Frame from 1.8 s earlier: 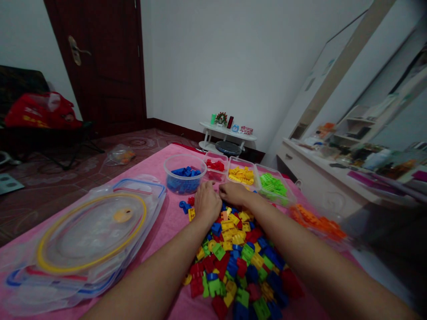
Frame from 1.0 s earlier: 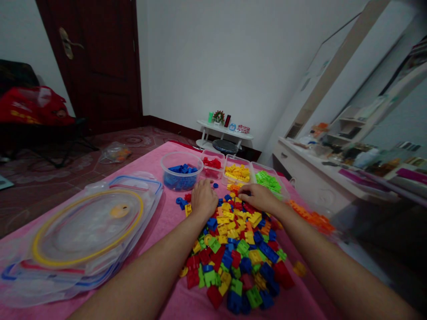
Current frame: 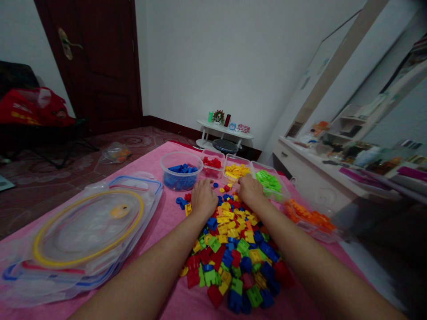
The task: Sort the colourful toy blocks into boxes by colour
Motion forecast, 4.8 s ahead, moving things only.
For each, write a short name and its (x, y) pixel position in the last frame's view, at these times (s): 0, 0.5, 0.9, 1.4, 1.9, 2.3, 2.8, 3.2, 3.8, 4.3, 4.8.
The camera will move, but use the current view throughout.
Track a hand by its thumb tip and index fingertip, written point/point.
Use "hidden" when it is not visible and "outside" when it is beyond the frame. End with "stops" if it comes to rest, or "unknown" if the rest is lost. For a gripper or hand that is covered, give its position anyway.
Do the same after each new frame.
long orange block: (236, 187) (266, 192) (307, 193) hidden hidden hidden hidden hidden hidden hidden hidden
orange block: hidden (240, 198) (240, 198) (240, 198) (240, 198) (240, 198) (240, 198) (238, 195) (300, 185) hidden hidden
square yellow block: (310, 277) (310, 277) (310, 277) (310, 277) (310, 277) (310, 277) (310, 277) (310, 277) (310, 277) (291, 244) (276, 217)
right hand: (239, 189)/(240, 185) (273, 186)/(272, 186) (318, 191)/(317, 188) (316, 191)/(317, 198) (276, 200)/(276, 202) (271, 203)/(271, 207) (263, 171)/(262, 170) (247, 197)/(235, 189) (305, 187)/(301, 178) (303, 272)/(300, 261) (274, 221)/(266, 210)

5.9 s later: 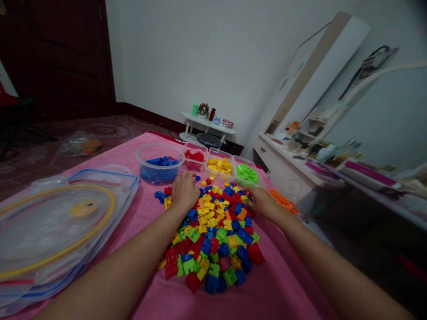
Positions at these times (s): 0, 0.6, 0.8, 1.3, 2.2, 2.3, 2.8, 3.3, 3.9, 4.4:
handful of yellow blocks: hidden hidden hidden hidden hidden hidden hidden hidden (220, 199) (201, 180)
left hand: (194, 184)/(196, 175) (194, 184)/(196, 176) (194, 184)/(195, 176) (194, 184)/(195, 176) (194, 184)/(195, 176) (194, 184)/(195, 176) (195, 183)/(196, 176) (202, 174)/(207, 170) (224, 177)/(229, 188) (204, 171)/(204, 171)
right hand: (248, 202)/(242, 194) (257, 177)/(256, 170) (253, 203)/(254, 205) (259, 238)/(259, 234) (260, 213)/(256, 209) (259, 207)/(255, 203) (241, 202)/(238, 197) (249, 201)/(247, 197) (228, 188)/(225, 178) (191, 236)/(194, 232)

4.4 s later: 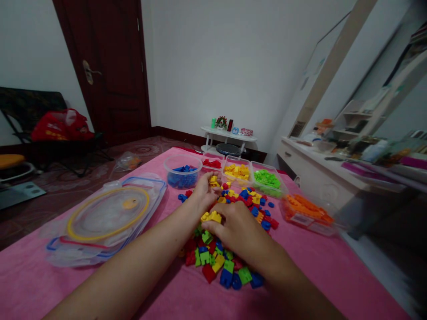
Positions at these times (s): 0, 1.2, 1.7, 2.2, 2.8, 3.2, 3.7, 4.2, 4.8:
handful of yellow blocks: (214, 182) (220, 185) (217, 182) (231, 170) hidden hidden hidden hidden hidden
handful of blue blocks: hidden hidden hidden hidden hidden (241, 178) (232, 184) (238, 190) (195, 152)
left hand: (217, 175)/(217, 174) (226, 169)/(226, 176) (225, 168)/(225, 173) (239, 163)/(238, 166) (251, 192)/(246, 189) (245, 184)/(245, 179) (238, 176)/(241, 181) (245, 179)/(248, 188) (205, 154)/(203, 153)
right hand: (203, 225)/(207, 224) (219, 205)/(222, 207) (217, 224)/(218, 209) (286, 169)/(284, 166) (269, 198)/(266, 199) (254, 214)/(254, 210) (259, 212)/(249, 206) (255, 196)/(249, 193) (252, 187)/(247, 182)

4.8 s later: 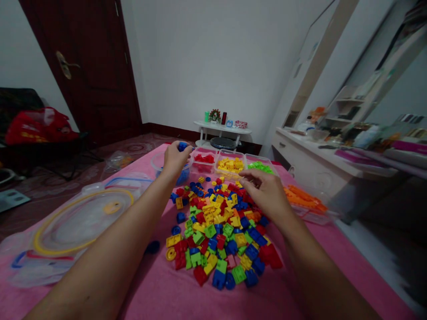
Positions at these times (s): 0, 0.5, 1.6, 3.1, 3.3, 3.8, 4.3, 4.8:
handful of blue blocks: hidden hidden (219, 178) (180, 146) hidden hidden hidden hidden
left hand: (193, 149)/(192, 148) (205, 181)/(209, 177) (223, 174)/(224, 175) (188, 147)/(187, 146) (186, 159)/(184, 152) (199, 147)/(202, 146) (200, 140)/(203, 137) (212, 157)/(213, 159)
right hand: (244, 181)/(239, 176) (249, 219)/(250, 217) (248, 213)/(239, 200) (240, 182)/(238, 169) (238, 183)/(235, 174) (193, 231)/(181, 230) (156, 273)/(145, 269) (181, 234)/(170, 237)

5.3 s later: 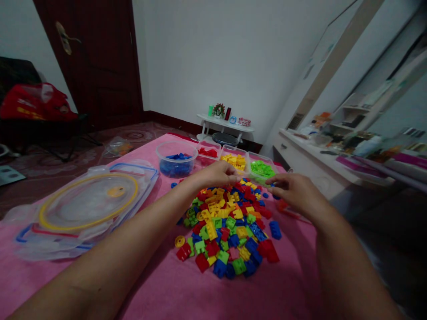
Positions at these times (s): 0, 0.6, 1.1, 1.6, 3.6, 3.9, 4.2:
handful of blue blocks: hidden hidden (235, 184) (231, 183) (224, 170) (186, 140) hidden
left hand: (241, 181)/(235, 186) (245, 188)/(242, 192) (243, 165)/(248, 176) (242, 174)/(245, 176) (234, 157)/(233, 163) (197, 143)/(193, 140) (219, 158)/(218, 155)
right hand: (268, 188)/(264, 184) (266, 198)/(263, 197) (254, 173)/(249, 164) (260, 199)/(258, 197) (249, 175)/(245, 173) (258, 176)/(255, 175) (243, 198)/(244, 187)

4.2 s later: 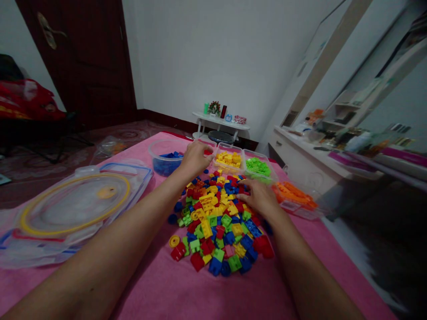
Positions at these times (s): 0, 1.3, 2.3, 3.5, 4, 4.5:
left hand: (214, 156)/(213, 153) (238, 173)/(241, 173) unknown
right hand: (238, 195)/(239, 184) (263, 207)/(260, 202) (253, 170)/(250, 164) (249, 174)/(244, 172) stops

